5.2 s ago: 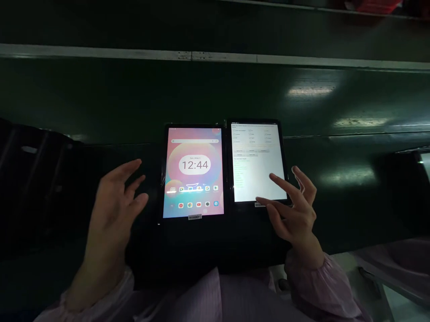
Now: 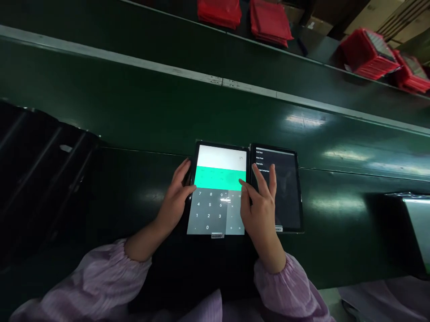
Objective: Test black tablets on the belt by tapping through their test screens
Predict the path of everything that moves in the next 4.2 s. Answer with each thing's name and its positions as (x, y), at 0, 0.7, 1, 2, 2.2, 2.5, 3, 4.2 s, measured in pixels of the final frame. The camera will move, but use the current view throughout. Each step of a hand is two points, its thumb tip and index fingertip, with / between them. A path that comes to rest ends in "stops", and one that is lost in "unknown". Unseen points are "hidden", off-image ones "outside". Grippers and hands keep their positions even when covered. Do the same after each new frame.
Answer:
left hand: (194, 182)/(190, 161) (196, 188)/(191, 160) (197, 188)/(191, 161) (199, 156)/(198, 137) (200, 156)/(199, 138) (199, 157)/(200, 140) (198, 157)/(200, 140) (199, 161)/(199, 140)
right hand: (243, 187)/(232, 180) (239, 187)/(229, 179) (236, 188)/(227, 180) (300, 178)/(294, 171) (263, 195)/(252, 193) (247, 200)/(237, 200) (250, 198)/(239, 199) (285, 180)/(274, 174)

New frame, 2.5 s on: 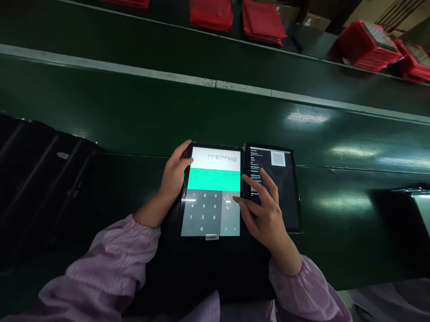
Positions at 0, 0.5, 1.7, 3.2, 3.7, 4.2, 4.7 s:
right hand: (241, 199)/(232, 200) (243, 198)/(233, 199) (279, 178)/(270, 172) (291, 182)/(276, 181) (273, 168)/(269, 160) (295, 174)/(282, 168) (276, 178)/(268, 170)

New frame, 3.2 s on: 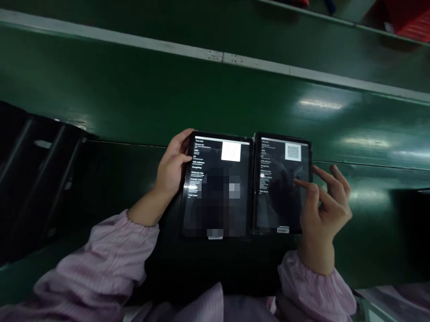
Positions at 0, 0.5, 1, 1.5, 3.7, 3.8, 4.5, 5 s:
black tablet: (218, 186) (218, 187) (217, 187) (217, 188) (350, 197) stops
left hand: (191, 157)/(193, 131) (196, 146)/(194, 123) (200, 148)/(200, 122) (194, 150)/(195, 120) unknown
right hand: (310, 182)/(290, 179) (288, 164)/(283, 154) (316, 173)/(298, 163) (292, 176)/(281, 166) (47, 291)/(1, 251) outside unknown

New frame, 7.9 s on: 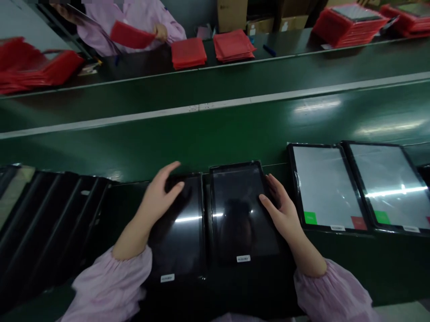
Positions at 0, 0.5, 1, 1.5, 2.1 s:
black tablet: (241, 215) (238, 213) (241, 204) (237, 199) (237, 199)
black tablet: (173, 229) (177, 226) (180, 211) stops
left hand: (180, 180)/(179, 166) (139, 212)/(145, 205) (152, 203)/(152, 189) (173, 200)/(157, 177) (153, 189)/(155, 180)
right hand: (259, 193)/(264, 174) (259, 200)/(263, 178) (255, 192)/(266, 168) (256, 228)/(243, 229) (269, 219)/(252, 213)

